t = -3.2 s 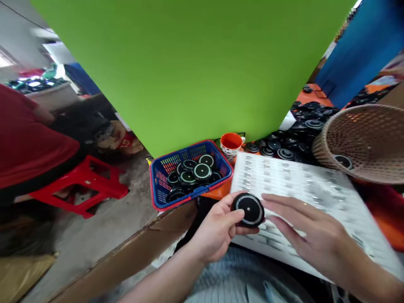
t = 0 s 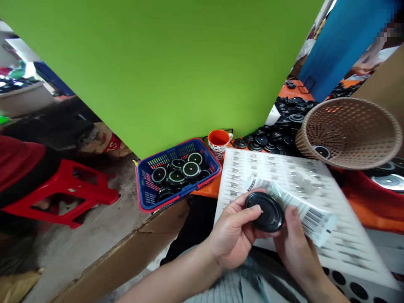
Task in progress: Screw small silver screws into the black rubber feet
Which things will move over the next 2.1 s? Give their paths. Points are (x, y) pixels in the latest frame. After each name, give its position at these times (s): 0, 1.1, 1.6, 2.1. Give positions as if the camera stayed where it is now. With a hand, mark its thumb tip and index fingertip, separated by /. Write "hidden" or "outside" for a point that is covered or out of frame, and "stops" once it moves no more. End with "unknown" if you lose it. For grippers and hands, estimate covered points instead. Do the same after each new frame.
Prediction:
black round disc: (264, 211) (247, 223) (243, 224) (258, 230)
white glue tube: (294, 210) (329, 224) hidden hidden
left hand: (263, 208)/(264, 193) (254, 222)/(255, 210) (252, 222)/(250, 211) (267, 227)/(263, 216)
right hand: (286, 210)/(268, 192) (299, 216)/(292, 206) unknown

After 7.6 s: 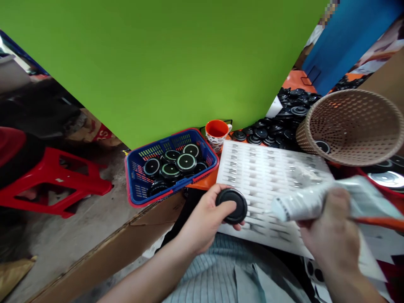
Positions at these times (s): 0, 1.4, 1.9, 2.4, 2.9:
black round disc: (231, 206) (222, 205) (228, 213) (159, 180) (154, 174)
white glue tube: (331, 200) (268, 169) stops
left hand: (240, 205)/(236, 195) (216, 203)/(223, 193) (223, 214)/(232, 195) (151, 169)/(157, 159) (72, 261)/(68, 244)
right hand: (310, 207)/(283, 200) (239, 219)/(224, 215) (230, 203)/(231, 213) (268, 148)/(266, 147) (241, 233)/(235, 224)

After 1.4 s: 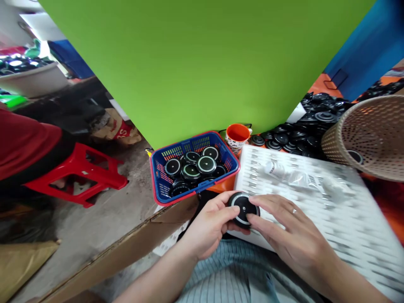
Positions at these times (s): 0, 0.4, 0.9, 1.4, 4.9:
black round disc: (244, 210) (250, 218) (179, 179) (174, 172) hidden
left hand: (243, 207)/(249, 197) (254, 219)/(259, 201) (176, 168)/(180, 159) (103, 247)/(101, 232) (259, 199)/(269, 191)
right hand: (266, 226)/(252, 220) (258, 209)/(256, 219) (298, 154)/(293, 153) (267, 241)/(260, 231) outside

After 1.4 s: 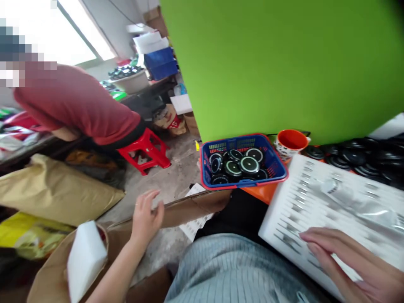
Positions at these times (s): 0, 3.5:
left hand: (162, 202)/(161, 191) (306, 211)/(322, 208)
right hand: (309, 256)/(302, 243) outside

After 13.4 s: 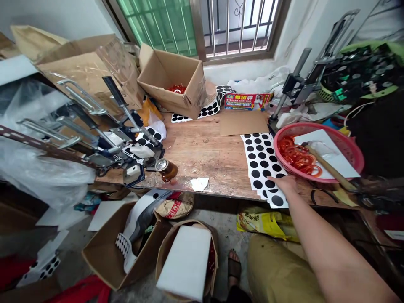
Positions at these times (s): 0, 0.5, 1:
stack of white sheets with black round pads: hidden (241, 229) (243, 290)

